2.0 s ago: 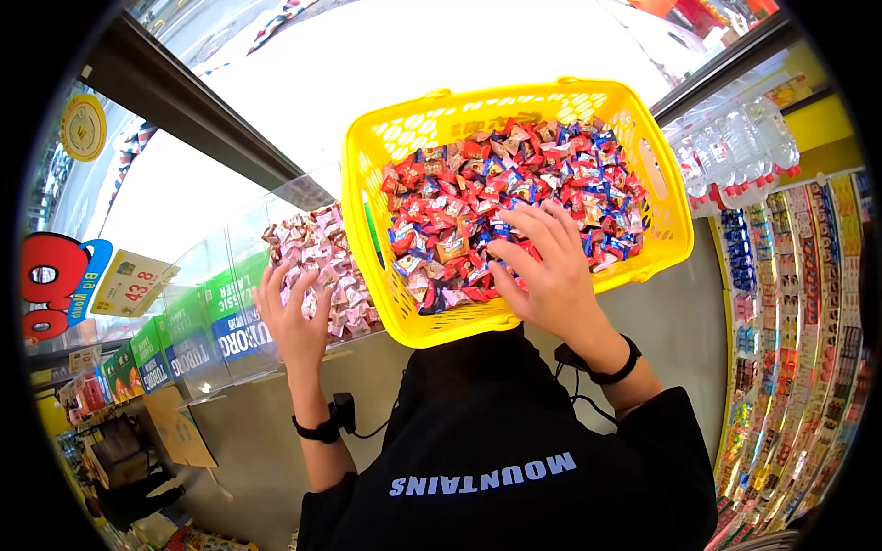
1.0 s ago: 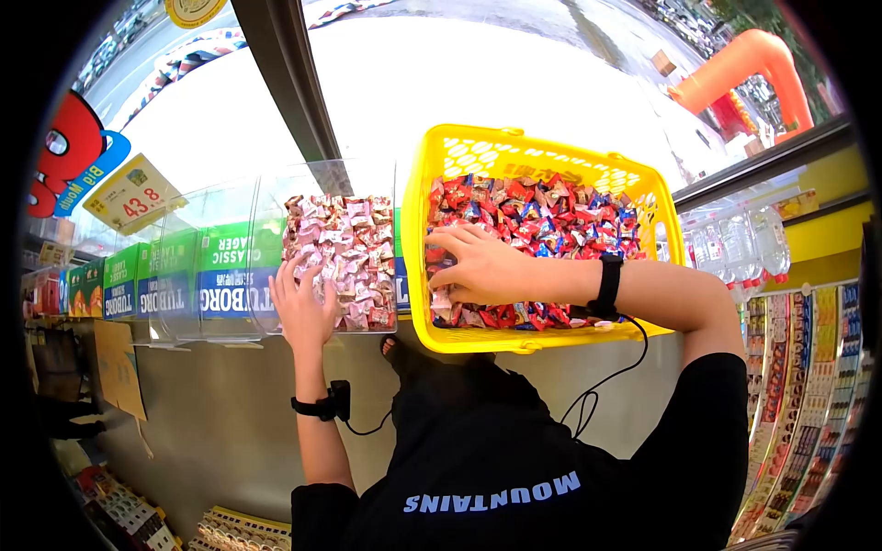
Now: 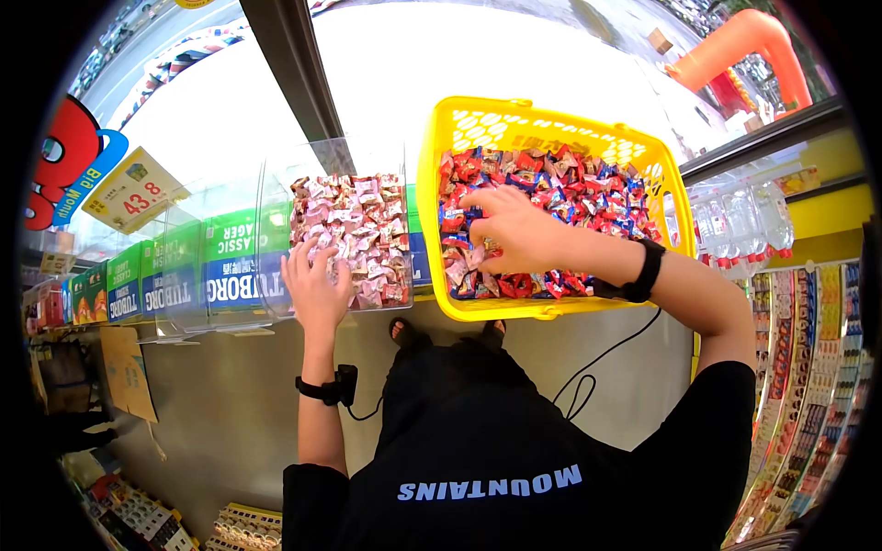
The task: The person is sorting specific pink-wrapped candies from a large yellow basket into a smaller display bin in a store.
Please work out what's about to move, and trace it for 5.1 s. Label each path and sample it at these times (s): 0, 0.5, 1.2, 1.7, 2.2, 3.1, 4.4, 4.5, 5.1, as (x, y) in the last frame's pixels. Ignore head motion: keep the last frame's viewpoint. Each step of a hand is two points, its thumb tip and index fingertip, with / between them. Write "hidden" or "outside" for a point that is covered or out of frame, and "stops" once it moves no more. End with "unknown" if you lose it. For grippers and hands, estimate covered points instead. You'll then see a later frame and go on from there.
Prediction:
pink-wrapped candy: (477, 258) (476, 338) (440, 329) hidden hidden hidden hidden hidden hidden
pink-wrapped candy: hidden hidden hidden hidden hidden (481, 296) (431, 336) (394, 307) hidden
left hand: (338, 262)/(333, 253) (441, 347)/(442, 310) (432, 331)/(431, 311) (348, 282)/(343, 279) (338, 270)/(331, 269) (391, 302)/(380, 278) (417, 338)/(416, 321) (387, 314)/(382, 302) (347, 271)/(338, 263)
right hand: (484, 270)/(484, 249) (476, 352)/(496, 335) (456, 334)/(456, 320) (523, 284)/(521, 253) (494, 211)/(509, 199) (488, 293)/(500, 286) (449, 338)/(451, 323) (475, 313)/(470, 288) (466, 259)/(444, 243)

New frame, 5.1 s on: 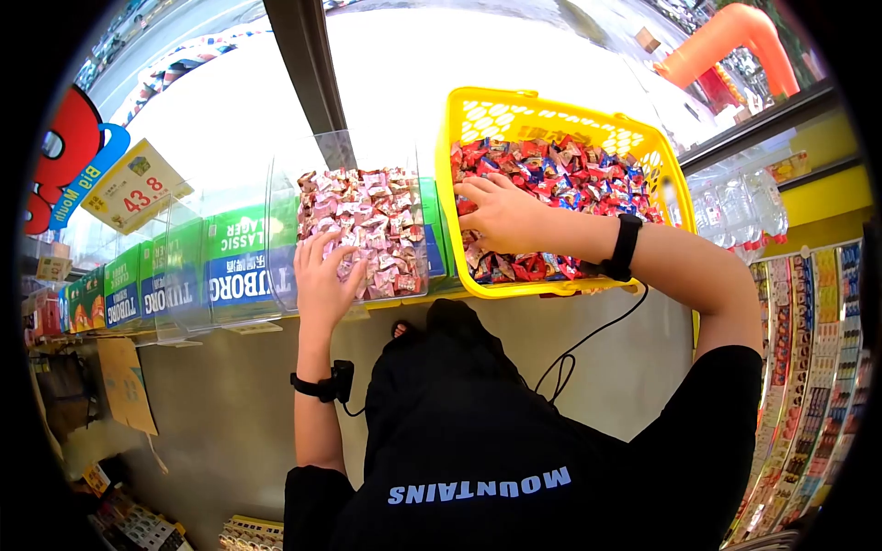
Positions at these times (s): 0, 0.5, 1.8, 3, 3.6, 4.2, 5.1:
pink-wrapped candy: hidden hidden hidden hidden (565, 229) (492, 298) hidden
left hand: (360, 261)/(350, 252) (356, 260)/(350, 249) (363, 290)/(360, 279) (461, 236)/(476, 229) (551, 226)/(550, 221) (471, 308)/(489, 298) (360, 270)/(353, 269)
right hand: (480, 245)/(457, 229) (494, 228)/(482, 218) (581, 277)/(588, 267) (604, 227)/(610, 218) (584, 246)/(594, 233) (494, 311)/(500, 290) (530, 265)/(536, 250)

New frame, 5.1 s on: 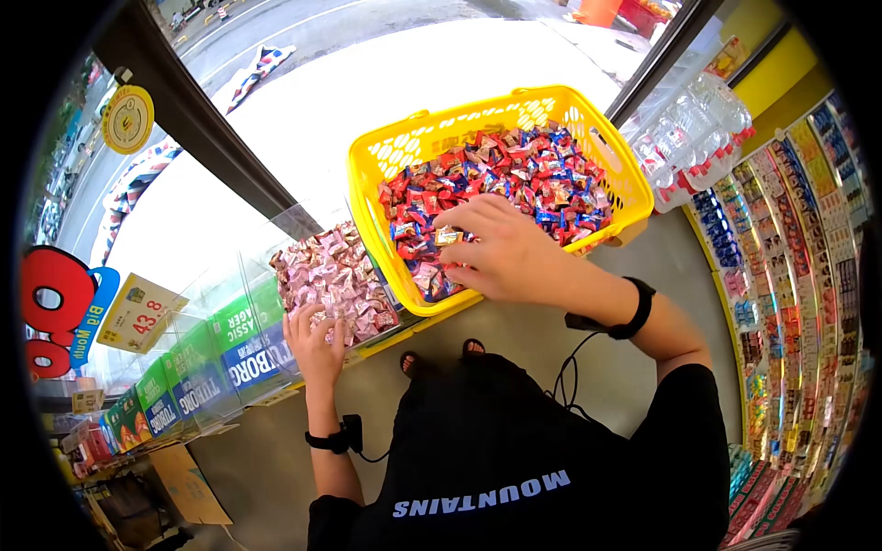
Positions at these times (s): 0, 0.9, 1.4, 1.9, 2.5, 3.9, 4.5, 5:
pink-wrapped candy: hidden hidden (497, 190) (377, 323) (370, 350) hidden hidden hidden
left hand: (339, 322)/(333, 324) (343, 325)/(334, 326) (341, 324)/(333, 324) (345, 334)/(327, 314) (370, 356)/(358, 348) (360, 319)/(348, 303) stops
right hand: (453, 275)/(451, 261) (519, 214)/(518, 204) (502, 195)/(498, 197) (385, 331)/(384, 316) (383, 359)/(370, 343) (537, 207)/(523, 192) (524, 202)/(521, 198) (530, 218)/(519, 206)

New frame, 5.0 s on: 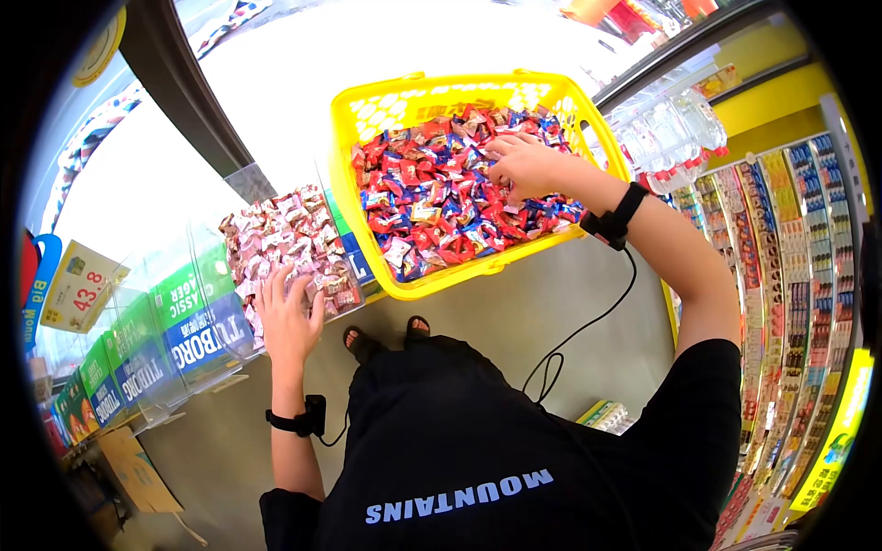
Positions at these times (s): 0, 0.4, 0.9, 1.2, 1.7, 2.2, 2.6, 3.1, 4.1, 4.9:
pink-wrapped candy: hidden hidden hidden hidden hidden hidden hidden (507, 173) (399, 315) (346, 306)
left hand: (316, 296)/(305, 281) (316, 297)/(305, 282) (315, 296)/(305, 282) (315, 297)/(307, 286) (314, 296)/(307, 287) (313, 296)/(308, 286) (313, 295)/(308, 286) (312, 296)/(307, 286) (392, 317)/(394, 312) (339, 315)/(340, 301)
right hand: (512, 202)/(502, 188) (514, 174)/(509, 167) (523, 199)/(501, 190) (522, 187)/(509, 181) (524, 176)/(509, 172) (524, 177)/(519, 171) (518, 193)/(513, 183) (506, 184)/(512, 177) (408, 324)/(407, 299) (371, 307)/(361, 294)

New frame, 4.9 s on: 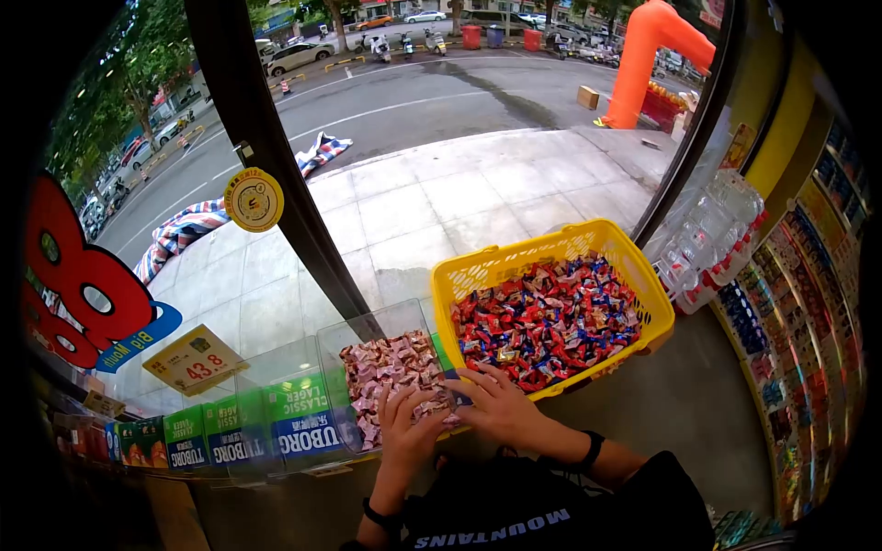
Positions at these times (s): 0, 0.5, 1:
left hand: (442, 425)/(446, 414) (376, 402)/(368, 399) (378, 396)/(358, 370)
right hand: (467, 419)/(461, 410) (461, 402)/(453, 389) (462, 407)/(451, 389)

